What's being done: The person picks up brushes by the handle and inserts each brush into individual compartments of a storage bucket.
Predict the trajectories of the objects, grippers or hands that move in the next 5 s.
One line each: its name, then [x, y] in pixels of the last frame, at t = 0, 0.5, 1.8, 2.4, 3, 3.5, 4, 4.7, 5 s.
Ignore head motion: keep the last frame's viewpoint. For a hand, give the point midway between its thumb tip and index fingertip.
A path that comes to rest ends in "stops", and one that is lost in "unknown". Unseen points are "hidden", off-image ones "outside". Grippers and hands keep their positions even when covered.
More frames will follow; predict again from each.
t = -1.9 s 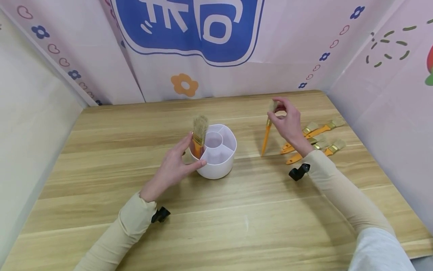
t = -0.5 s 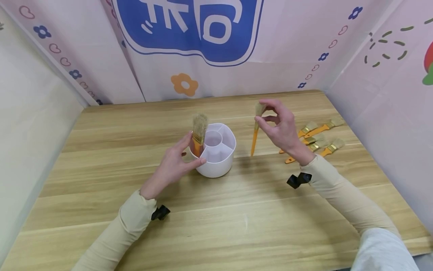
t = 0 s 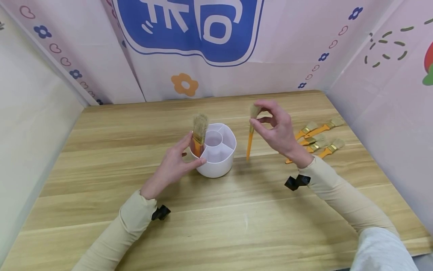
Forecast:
orange-handled paintbrush: [252, 130] [245, 133] [231, 137] [225, 134] [220, 131] [216, 136] [214, 144] [206, 144] [204, 145]
right hand: [247, 113] [240, 116] [226, 120] [220, 115] [216, 111] [211, 117] [204, 129] [194, 144] [193, 146]

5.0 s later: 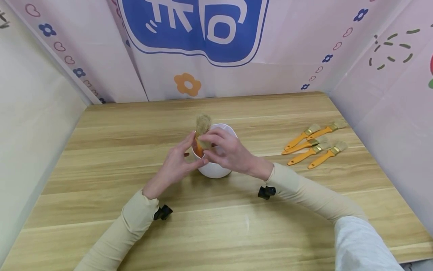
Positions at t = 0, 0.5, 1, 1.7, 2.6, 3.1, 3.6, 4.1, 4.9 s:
orange-handled paintbrush: [206, 145] [205, 147] [205, 149] [208, 154] stops
right hand: [196, 146] [193, 145] [193, 148] [204, 146] [271, 127] [314, 129] [330, 140] [331, 146] [333, 140]

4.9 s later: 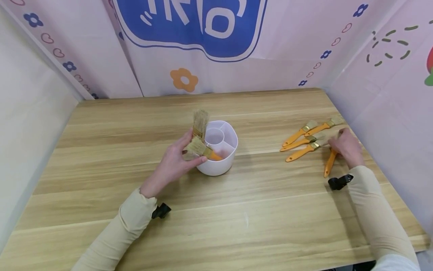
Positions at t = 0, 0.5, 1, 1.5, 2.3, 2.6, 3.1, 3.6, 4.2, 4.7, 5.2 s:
orange-handled paintbrush: [334, 153] [332, 150] [329, 139] [325, 135] [313, 130] [308, 128] [301, 127] [296, 128] [285, 130] [276, 131] [268, 131]
right hand: [331, 137] [330, 130] [329, 118] [325, 114] [310, 109] [305, 110] [295, 111] [286, 111] [275, 113] [264, 115] [257, 116]

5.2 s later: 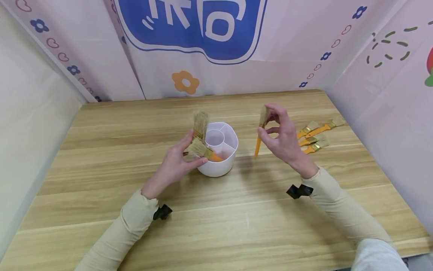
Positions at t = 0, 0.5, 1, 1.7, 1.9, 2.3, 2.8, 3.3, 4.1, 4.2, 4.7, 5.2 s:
orange-handled paintbrush: [260, 132] [257, 130] [248, 127] [241, 126] [238, 126] [232, 130] [228, 140] [223, 143] [218, 147] [218, 147] [210, 150] [212, 151]
right hand: [256, 118] [252, 115] [245, 110] [239, 111] [237, 110] [228, 115] [221, 126] [214, 137] [209, 143] [208, 143] [199, 148] [219, 135]

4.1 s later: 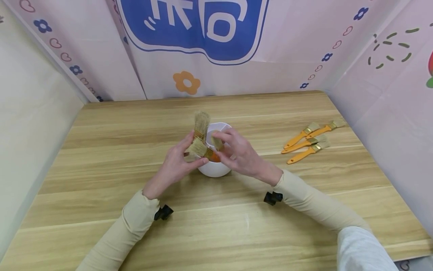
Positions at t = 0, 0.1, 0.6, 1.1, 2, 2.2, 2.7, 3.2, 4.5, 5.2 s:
orange-handled paintbrush: [311, 151] [311, 151] [311, 151] [311, 151] [311, 151] [311, 151] [309, 151] [313, 153] [320, 156] [312, 152]
right hand: [210, 143] [209, 143] [200, 148] [220, 135] [299, 126] [313, 129] [315, 136] [318, 139] [316, 137] [306, 134]

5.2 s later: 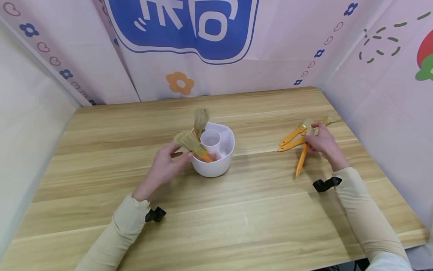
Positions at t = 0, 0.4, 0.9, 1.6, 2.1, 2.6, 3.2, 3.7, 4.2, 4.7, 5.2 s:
orange-handled paintbrush: [305, 148] [304, 148] [304, 148] [304, 148] [301, 146] [291, 144] [284, 141] [279, 139] [276, 136] [271, 135] [265, 133]
left hand: [185, 147] [192, 147] [196, 147] [193, 144] [192, 144] unknown
right hand: [301, 130] [301, 130] [301, 130] [302, 131] [299, 127] [290, 123] [282, 120] [277, 117] [273, 114] [269, 114] [262, 114]

